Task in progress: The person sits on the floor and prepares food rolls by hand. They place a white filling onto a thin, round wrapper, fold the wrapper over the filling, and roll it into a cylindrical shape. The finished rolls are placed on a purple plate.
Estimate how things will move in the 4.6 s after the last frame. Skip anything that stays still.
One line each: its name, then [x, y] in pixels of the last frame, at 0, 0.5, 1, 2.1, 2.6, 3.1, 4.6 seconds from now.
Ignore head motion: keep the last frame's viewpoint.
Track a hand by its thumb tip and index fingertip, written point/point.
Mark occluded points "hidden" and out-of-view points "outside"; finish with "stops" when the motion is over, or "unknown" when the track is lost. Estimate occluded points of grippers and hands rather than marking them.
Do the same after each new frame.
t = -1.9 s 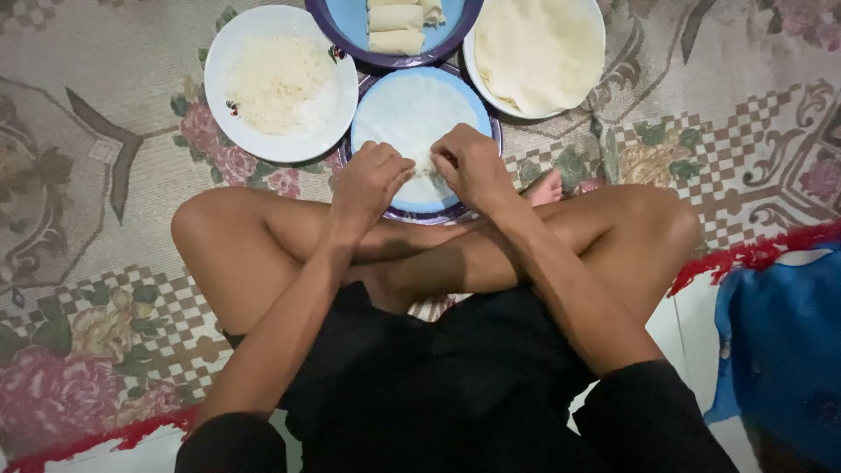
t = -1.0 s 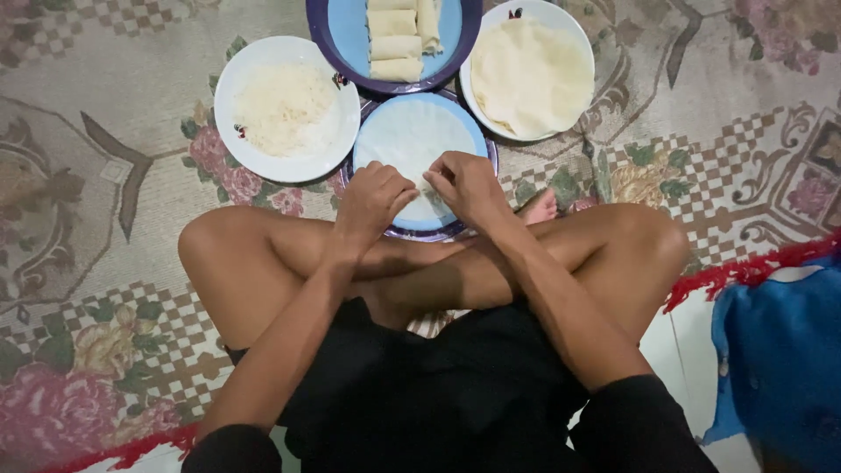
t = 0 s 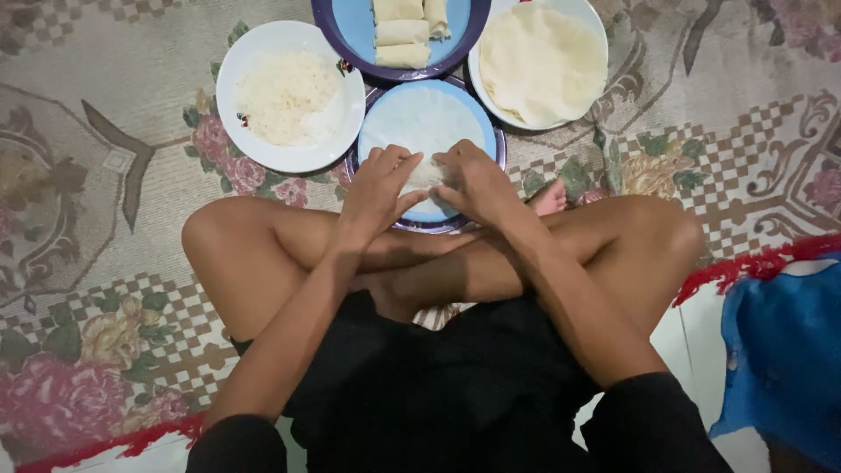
left hand: [425, 191]/[421, 158] [418, 191]/[416, 172] [419, 193]/[415, 167] [416, 177]/[417, 174] [419, 178]/[418, 179] [419, 174]/[414, 179] [418, 173]/[410, 176]
right hand: [432, 188]/[439, 158] [444, 182]/[440, 157] [441, 192]/[446, 164] [444, 170]/[436, 166] [438, 169]/[436, 175] [437, 170]/[434, 171] [432, 166]/[432, 166]

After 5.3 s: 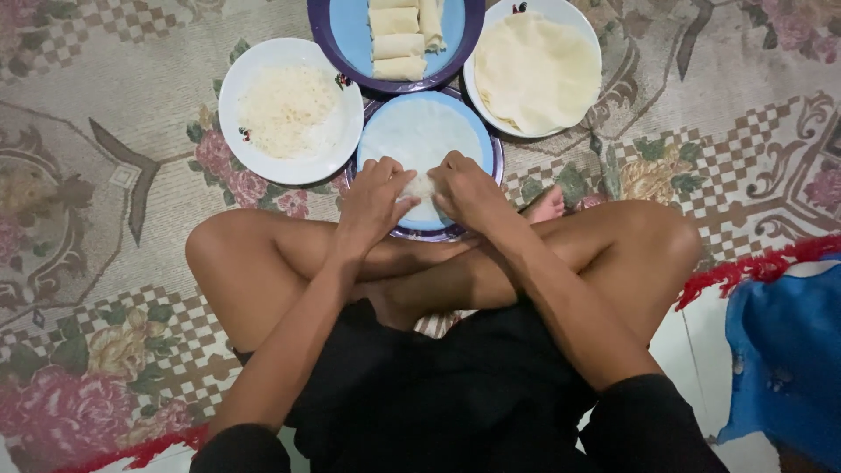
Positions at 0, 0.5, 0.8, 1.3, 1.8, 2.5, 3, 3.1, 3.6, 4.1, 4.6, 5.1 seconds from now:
left hand: [414, 201]/[414, 177] [416, 187]/[415, 185] [392, 172]/[406, 163] [381, 172]/[356, 147] [376, 164]/[355, 151] [375, 166]/[353, 138] [371, 174]/[347, 144] [378, 177]/[348, 144] [370, 181]/[364, 166] [397, 176]/[382, 141] [420, 178]/[407, 142] [431, 185]/[423, 152]
right hand: [438, 194]/[432, 178] [439, 187]/[437, 185] [483, 156]/[480, 147] [482, 166]/[485, 165] [462, 160]/[460, 139] [432, 162]/[426, 145] [430, 191]/[441, 172] [437, 187]/[445, 175] [438, 171]/[443, 174] [431, 176]/[433, 175] [438, 189]/[422, 188] [447, 168]/[447, 162]

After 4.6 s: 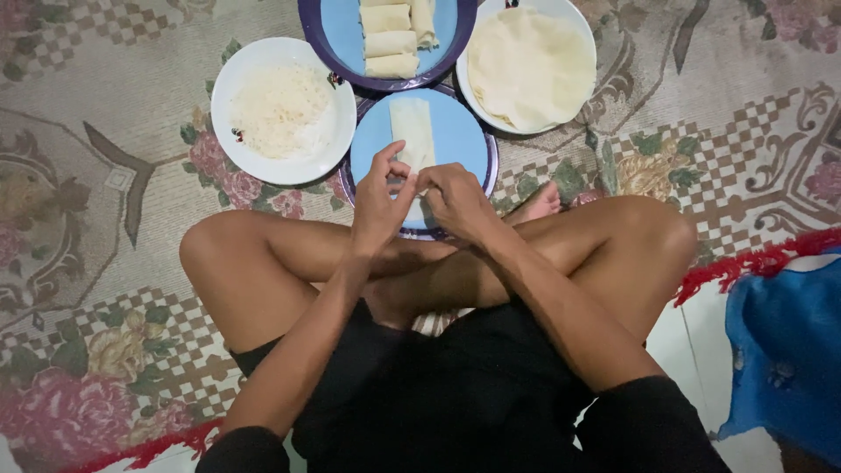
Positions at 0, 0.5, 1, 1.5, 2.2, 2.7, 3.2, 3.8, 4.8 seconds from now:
left hand: [413, 176]/[399, 141] [425, 183]/[416, 150] [397, 199]/[418, 186] [401, 218]/[412, 195] [410, 198]/[413, 198] [412, 178]/[416, 166] [415, 183]/[412, 182] [412, 188]/[415, 186] [409, 171]/[414, 162]
right hand: [432, 187]/[416, 187] [440, 166]/[440, 160] [443, 172]/[432, 157] [431, 203]/[423, 194] [429, 190]/[431, 188] [429, 172]/[429, 171] [428, 182]/[430, 186] [426, 201]/[425, 192] [430, 166]/[433, 164]

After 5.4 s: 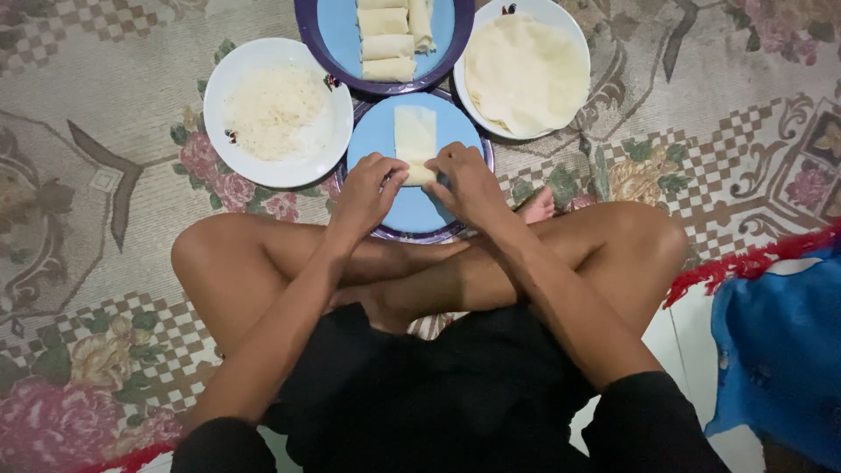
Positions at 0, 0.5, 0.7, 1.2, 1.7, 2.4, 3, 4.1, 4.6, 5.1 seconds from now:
thin wrapper with filling: [417, 151] [414, 150] [413, 150] [412, 149] [412, 150] [413, 154] [412, 148] [413, 151] [409, 152] [405, 168]
left hand: [406, 173]/[409, 168] [409, 184]/[412, 170] [406, 180]/[407, 169] [408, 178]/[404, 168] [405, 176]/[402, 163] [405, 170]/[401, 158] [402, 159]/[397, 140] [405, 161]/[406, 142] [390, 140]/[380, 125] [400, 151]/[392, 137]
right hand: [430, 182]/[427, 170] [432, 185]/[429, 167] [432, 178]/[427, 168] [430, 173]/[429, 159] [426, 171]/[428, 157] [428, 160]/[426, 157] [428, 152]/[422, 143] [421, 147]/[419, 142] [422, 158]/[414, 141] [422, 168]/[404, 153]

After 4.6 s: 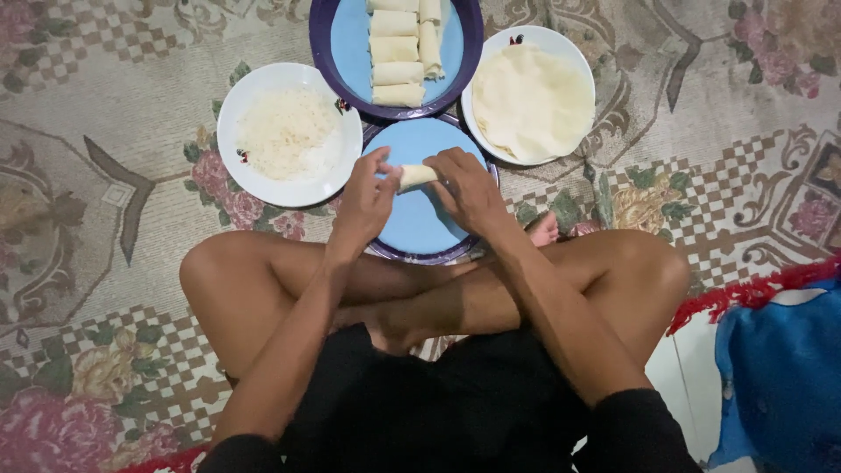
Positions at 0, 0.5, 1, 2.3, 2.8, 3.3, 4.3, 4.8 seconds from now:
thin wrapper with filling: [417, 176] [413, 192] [427, 173] [453, 36] [448, 21] [448, 17] [450, 9] [451, 29]
left hand: [399, 166]/[390, 149] [409, 176]/[401, 161] [417, 177]/[406, 153] [428, 19]/[430, 4] [432, 15]/outside [433, 15]/outside [432, 64]/[430, 41] [430, 84]/[427, 89]
right hand: [430, 183]/[422, 165] [430, 193]/[413, 178] [434, 168]/[448, 144] [457, 24]/[457, 14] [454, 10]/outside [454, 18]/[454, 19] [441, 34]/[452, 20] [439, 80]/[444, 93]

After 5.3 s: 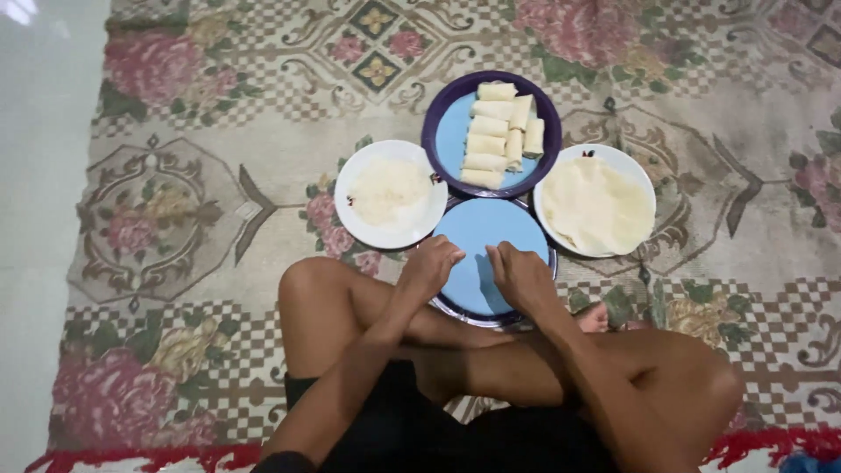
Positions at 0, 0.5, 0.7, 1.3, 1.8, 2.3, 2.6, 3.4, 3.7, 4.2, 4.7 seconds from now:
thin round plain wrapper: [597, 205] [597, 205] [597, 205] [597, 205] [596, 205] [546, 228] [503, 253] [488, 252] [493, 255] stops
left hand: [463, 252]/[453, 264] [470, 262]/[463, 264] [470, 263]/[465, 262] [507, 252]/[502, 251] [542, 242]/[541, 238] [504, 218]/[504, 210] [466, 242]/[448, 219] [445, 241]/[438, 218] [500, 274]/[485, 231] [470, 253]/[471, 238] [478, 235]/[482, 227]
right hand: [492, 248]/[505, 269] [493, 265]/[488, 252] [496, 261]/[491, 248] [549, 261]/[545, 249] [569, 242]/[571, 244] [530, 251]/[533, 249] [523, 257]/[520, 249] [542, 253]/[546, 253] [537, 257]/[546, 243] [505, 266]/[504, 257] [504, 255]/[508, 261]

